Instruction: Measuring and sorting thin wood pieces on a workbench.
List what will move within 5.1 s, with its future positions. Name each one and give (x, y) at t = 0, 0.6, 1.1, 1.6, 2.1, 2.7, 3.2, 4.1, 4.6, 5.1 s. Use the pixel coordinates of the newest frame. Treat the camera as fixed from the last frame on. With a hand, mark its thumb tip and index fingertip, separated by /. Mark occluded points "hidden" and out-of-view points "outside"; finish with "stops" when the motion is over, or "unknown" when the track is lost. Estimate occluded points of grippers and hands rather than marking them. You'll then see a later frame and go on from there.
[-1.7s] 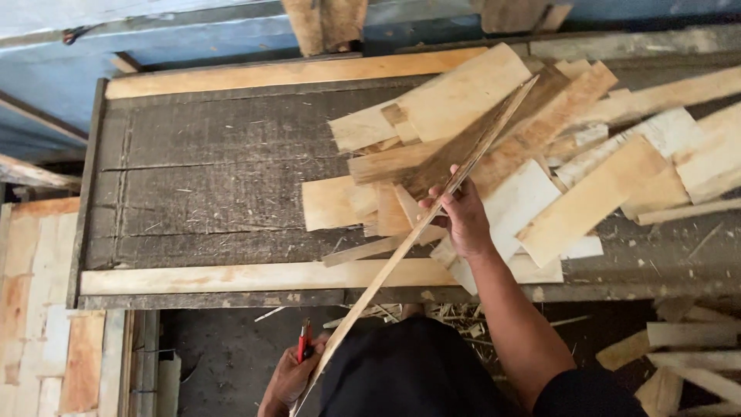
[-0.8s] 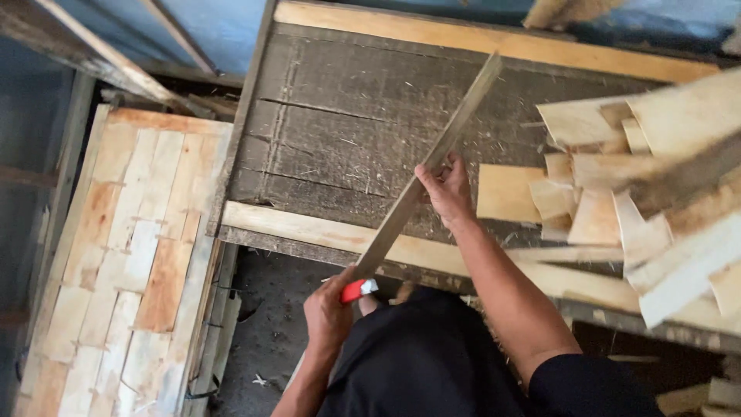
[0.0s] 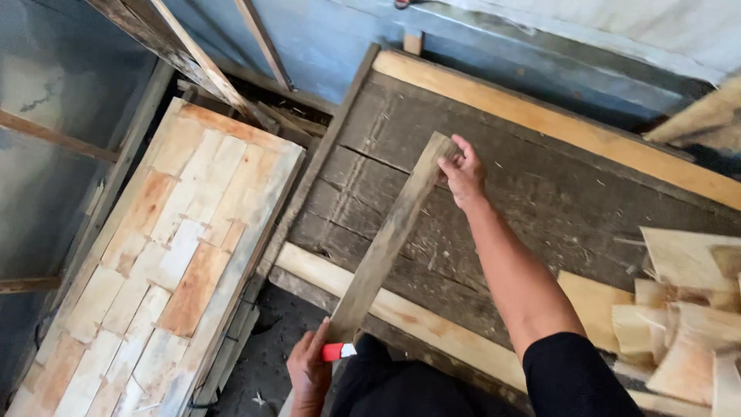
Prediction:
long narrow grey-streaked wood strip: (390, 237) (355, 199) (354, 185) (354, 184) (351, 184) (344, 194) (346, 197) (338, 218) stops
red utility knife: (337, 351) (328, 291) (332, 265) (326, 259) (327, 271) (333, 264) (303, 286) (382, 265) (395, 262) (384, 264)
left hand: (325, 347)/(326, 320) (335, 298)/(312, 262) (327, 275)/(312, 243) (327, 267)/(310, 238) (337, 265)/(323, 266) (342, 265)/(326, 262) (336, 269)/(323, 249) (340, 277)/(325, 252) (338, 275)/(324, 251) (326, 276)/(323, 256)
right hand: (441, 160)/(456, 139) (400, 115)/(407, 98) (397, 103)/(406, 84) (397, 105)/(408, 85) (397, 106)/(407, 84) (351, 196)/(350, 195) (336, 261)/(333, 258) (388, 257)/(397, 257) (394, 323)/(405, 303) (385, 263)/(383, 257)

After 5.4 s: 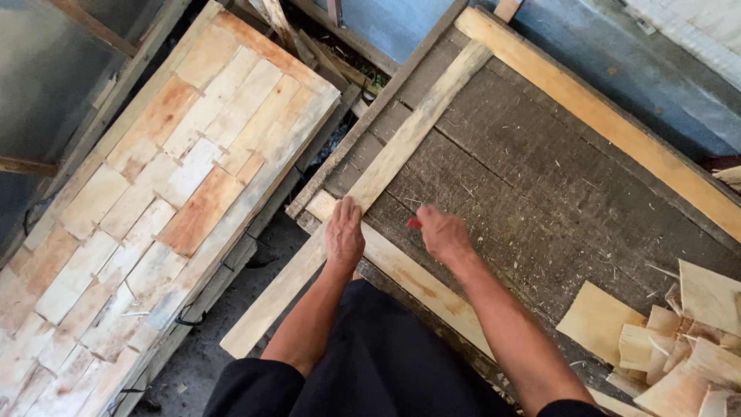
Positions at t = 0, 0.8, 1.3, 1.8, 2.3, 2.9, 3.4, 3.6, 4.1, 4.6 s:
right hand: (422, 219)/(426, 223) (437, 238)/(435, 222) (376, 226)/(358, 204) (381, 225)/(358, 203) (382, 225)/(358, 203) (379, 220)/(356, 202) (372, 213)/(355, 202) (371, 213)/(357, 202) (381, 221)/(359, 205) (388, 225)/(364, 210)

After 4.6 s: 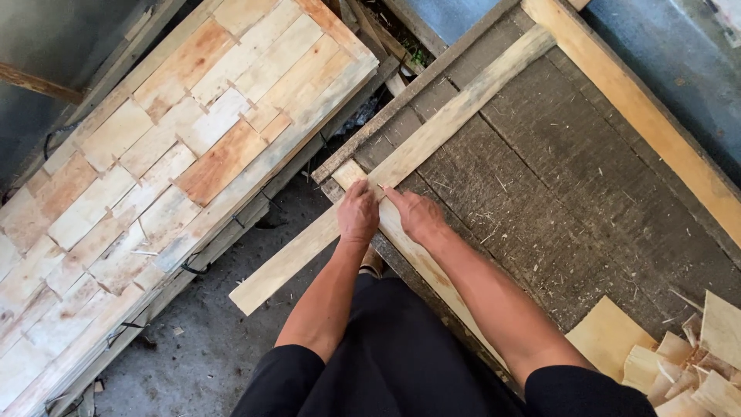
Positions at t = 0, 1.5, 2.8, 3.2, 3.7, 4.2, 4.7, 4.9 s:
right hand: (409, 206)/(387, 188) (391, 202)/(379, 178) (415, 219)/(394, 202) (395, 201)/(381, 179) (395, 202)/(376, 179) (395, 200)/(376, 180) (401, 210)/(383, 183) (424, 232)/(410, 207)

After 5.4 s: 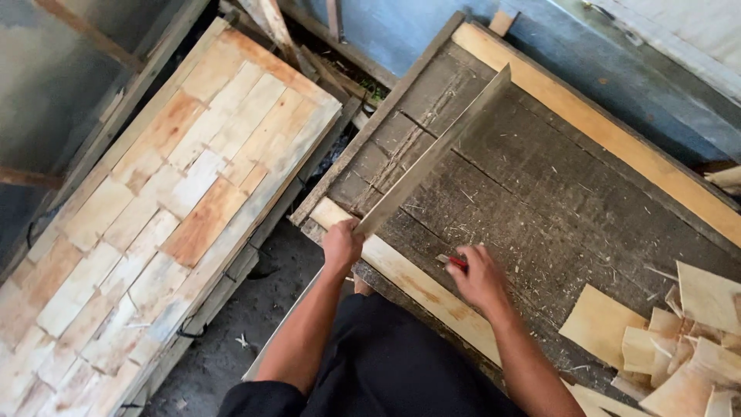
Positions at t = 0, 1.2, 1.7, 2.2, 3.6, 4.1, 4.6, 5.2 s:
long narrow grey-streaked wood strip: (411, 180) (602, 209) (453, 178) (398, 141) (399, 124) (396, 126) (395, 127) (388, 132)
red utility knife: (455, 263) hidden (473, 275) stops
short pale wood strip offcut: hidden (309, 322) (227, 274) (198, 247) (208, 234) (205, 230) (205, 232) (231, 230)
left hand: (362, 236)/(358, 227) (420, 282)/(407, 277) (360, 259)/(350, 231) (335, 258)/(334, 224) (334, 253)/(331, 223) (334, 250)/(331, 219) (335, 247)/(331, 215) (349, 229)/(350, 196)
right hand: (450, 267)/(460, 249) (495, 250)/(492, 243) (429, 218)/(436, 211) (378, 179)/(391, 175) (363, 171)/(385, 175) (367, 174)/(389, 171) (369, 182)/(394, 160) (353, 258)/(352, 242)

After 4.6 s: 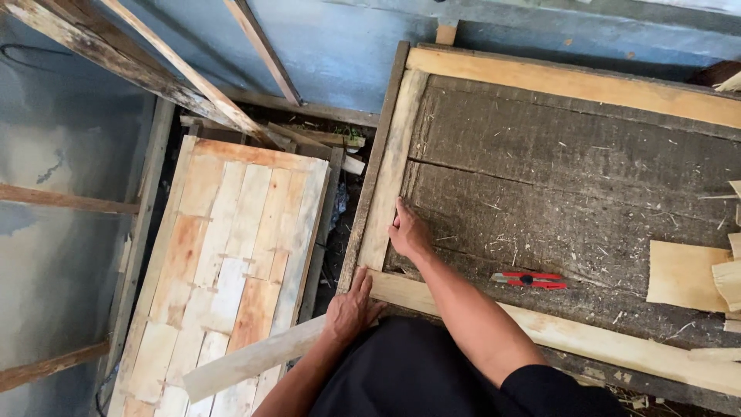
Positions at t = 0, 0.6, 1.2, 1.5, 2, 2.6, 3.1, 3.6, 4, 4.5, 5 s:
red utility knife: (530, 280) (530, 280) (530, 280) (530, 280) (517, 274) (529, 271) (549, 269) (553, 269) (578, 273) (638, 266) (642, 271)
short pale wood strip offcut: (264, 356) (291, 349) (497, 254) outside outside outside stops
left hand: (384, 306)/(366, 275) (393, 285)/(380, 254) (527, 328)/(546, 297) (512, 318)/(518, 276) (491, 292)/(496, 265) (510, 281)/(506, 276) (536, 288)/(534, 277) (544, 289)/(541, 277) (564, 290)/(565, 279) (621, 284)/(618, 273) (625, 284)/(621, 263)
right hand: (389, 228)/(403, 197) (408, 313)/(401, 296) (527, 343)/(525, 330) (683, 362)/(687, 351) outside outside outside outside outside outside outside

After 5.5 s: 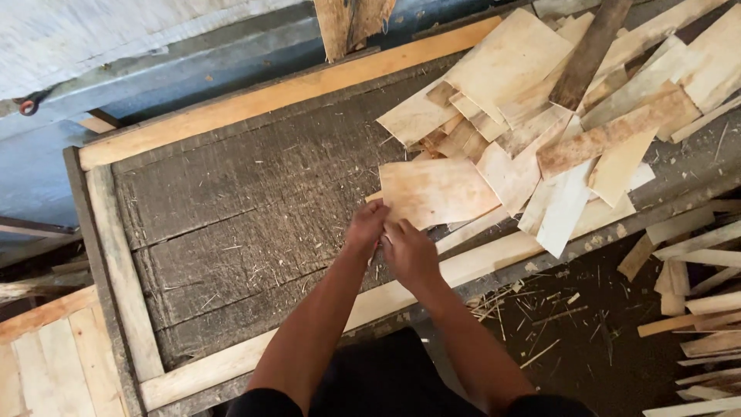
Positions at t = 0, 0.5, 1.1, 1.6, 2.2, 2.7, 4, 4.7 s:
wide tan veneer sheet: (440, 191) (408, 197) (293, 227) (295, 248) (312, 237) (329, 227) (362, 244) (349, 249)
pale pinkish veneer piece: (511, 174) (511, 174) (511, 174) (511, 174) (503, 173) (501, 152) (560, 83) (549, 68)
left hand: (387, 206)/(393, 206) (320, 212)/(323, 212) (179, 290)/(179, 285) (187, 319)/(186, 310) (219, 311)/(219, 304) (242, 293)/(244, 287) (252, 286)/(257, 280) (247, 290)/(249, 285)
right hand: (387, 241)/(390, 222) (415, 281)/(418, 260) (420, 237)/(432, 218) (418, 211)/(413, 203) (497, 208)/(522, 190) (483, 173)/(483, 167) (498, 120)/(486, 117) (483, 121)/(535, 108)

